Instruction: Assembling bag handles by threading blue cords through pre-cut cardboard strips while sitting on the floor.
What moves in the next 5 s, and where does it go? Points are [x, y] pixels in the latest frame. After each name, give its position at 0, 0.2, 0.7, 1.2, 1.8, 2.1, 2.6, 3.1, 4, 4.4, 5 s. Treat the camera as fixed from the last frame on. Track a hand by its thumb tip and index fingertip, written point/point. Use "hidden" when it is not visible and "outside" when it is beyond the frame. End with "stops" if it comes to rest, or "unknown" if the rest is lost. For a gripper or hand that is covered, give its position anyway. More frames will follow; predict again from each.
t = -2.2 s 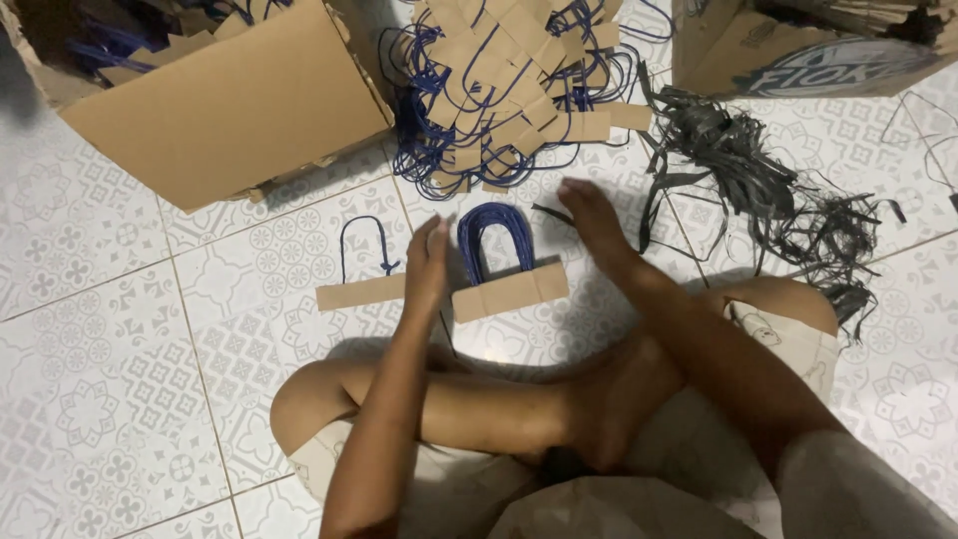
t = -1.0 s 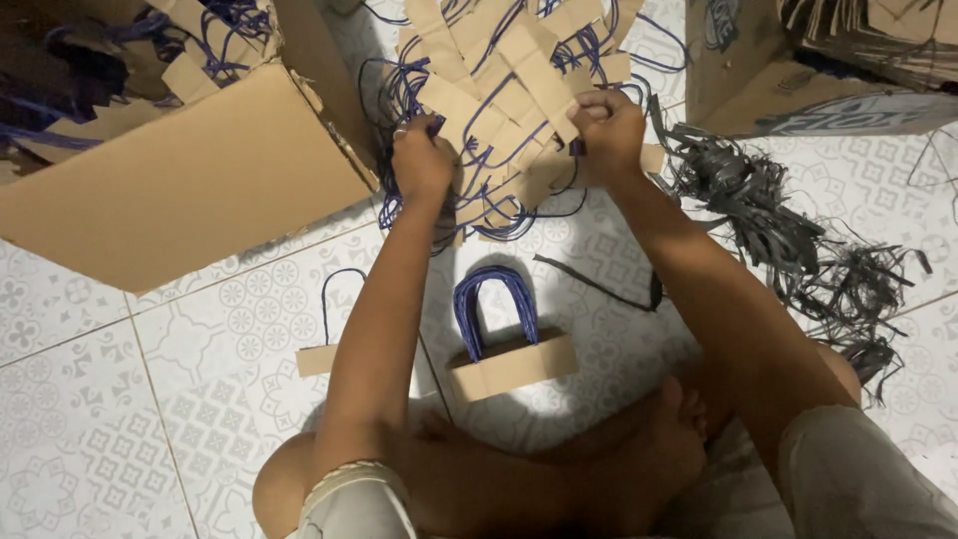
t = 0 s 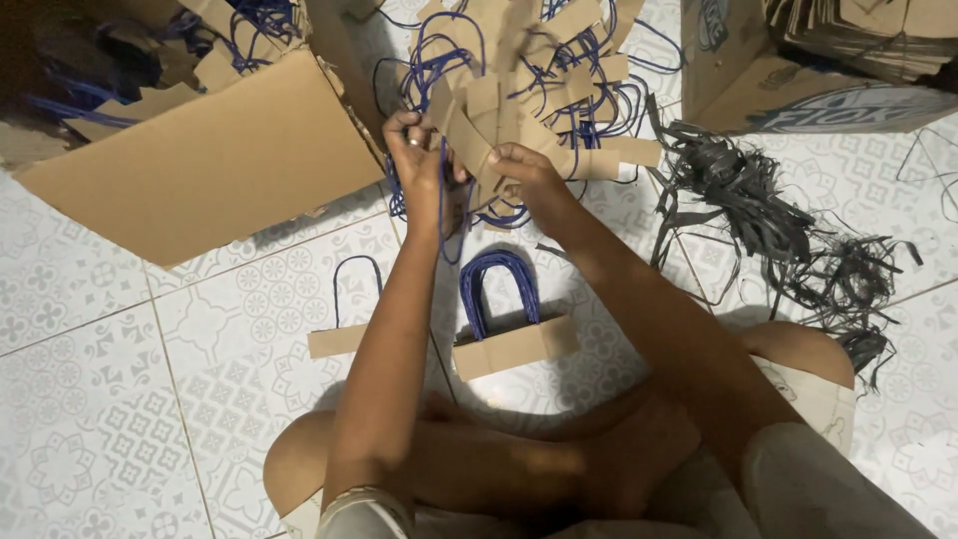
bunch of cardboard strips with blue cord loops: [486, 112] [504, 111] [499, 110] [500, 93] [517, 147] [530, 123] [518, 140] [552, 138] [511, 229] [535, 276] [512, 350]
left hand: [443, 150]/[411, 120] [434, 144]/[401, 120] [445, 137]/[434, 109] [480, 165]/[454, 131] [440, 176]/[467, 153] [515, 205]/[502, 146] [463, 150]/[459, 141] [424, 139]/[422, 133] [510, 288]/[516, 254] [471, 314]/[490, 288] [442, 328]/[484, 314]
right hand: [486, 159]/[485, 159] [505, 146]/[506, 143] [523, 147]/[516, 140] [525, 129]/[526, 125] [544, 168]/[538, 171] [534, 138]/[529, 144] [546, 159]/[543, 160] [637, 162]/[638, 159] [546, 278]/[543, 281] [629, 284]/[637, 296] [590, 362]/[550, 348]

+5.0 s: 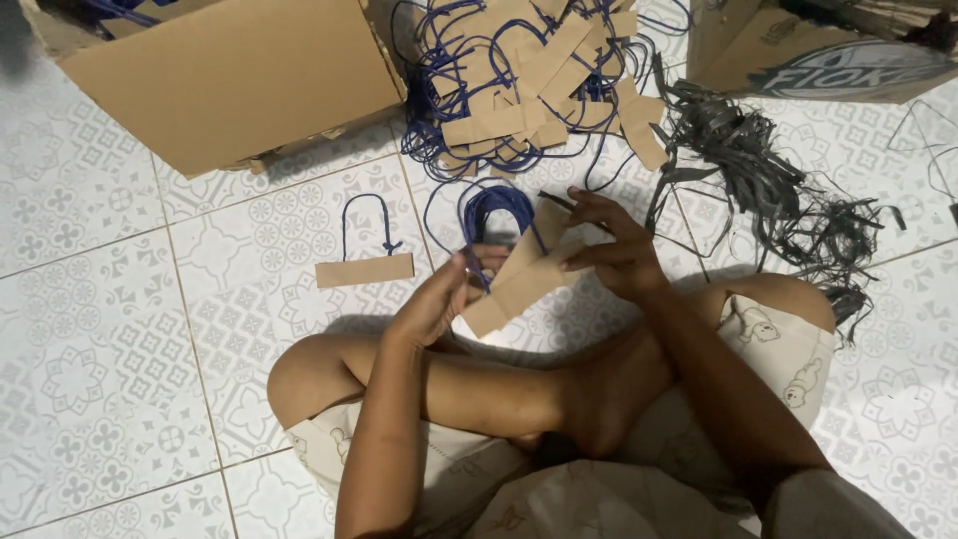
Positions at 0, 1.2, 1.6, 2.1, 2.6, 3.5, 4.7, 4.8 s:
stack of cardboard handles with blue cords: [501, 240] [501, 240] [501, 240] [510, 272] [514, 272] stops
left hand: [458, 251]/[498, 249] [501, 300]/[485, 262] [505, 291]/[492, 248] [502, 278]/[488, 265] [503, 280]/[495, 239] [498, 302]/[497, 250] [439, 246]/[451, 262] [450, 247]/[457, 262]
right hand: [599, 272]/[561, 267] [541, 290]/[539, 253] [542, 285]/[537, 244] [525, 299]/[515, 279] [533, 297]/[538, 237] [559, 287]/[546, 242] [574, 208]/[566, 243] [561, 212]/[559, 242]

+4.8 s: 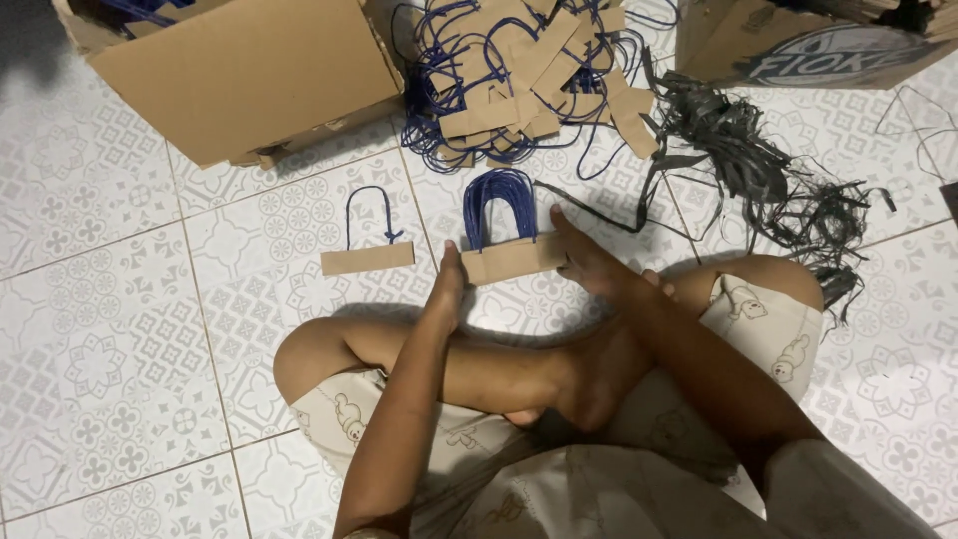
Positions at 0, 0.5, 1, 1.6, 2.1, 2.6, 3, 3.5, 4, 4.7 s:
left hand: [448, 234]/[456, 252] [440, 228]/[459, 246] [488, 294]/[471, 242] [477, 284]/[470, 248] [483, 286]/[467, 247] [484, 289]/[469, 239] [544, 275]/[519, 224] [545, 275]/[516, 237] [544, 272]/[523, 236] [542, 268]/[519, 233]
right hand: [553, 196]/[554, 229] [566, 193]/[559, 226] [545, 277]/[545, 218] [550, 265]/[539, 229] [551, 265]/[540, 225] [542, 264]/[541, 231] [544, 267]/[543, 231] [519, 187]/[525, 164] [512, 185]/[514, 172] [498, 191]/[508, 166]

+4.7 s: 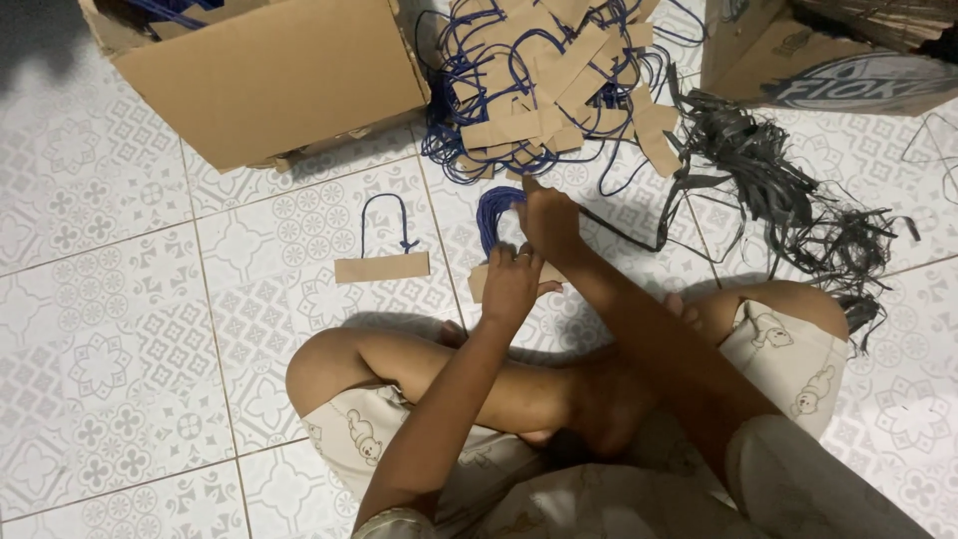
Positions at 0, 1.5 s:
right hand: [517, 206]/[527, 181] [554, 256]/[561, 207]

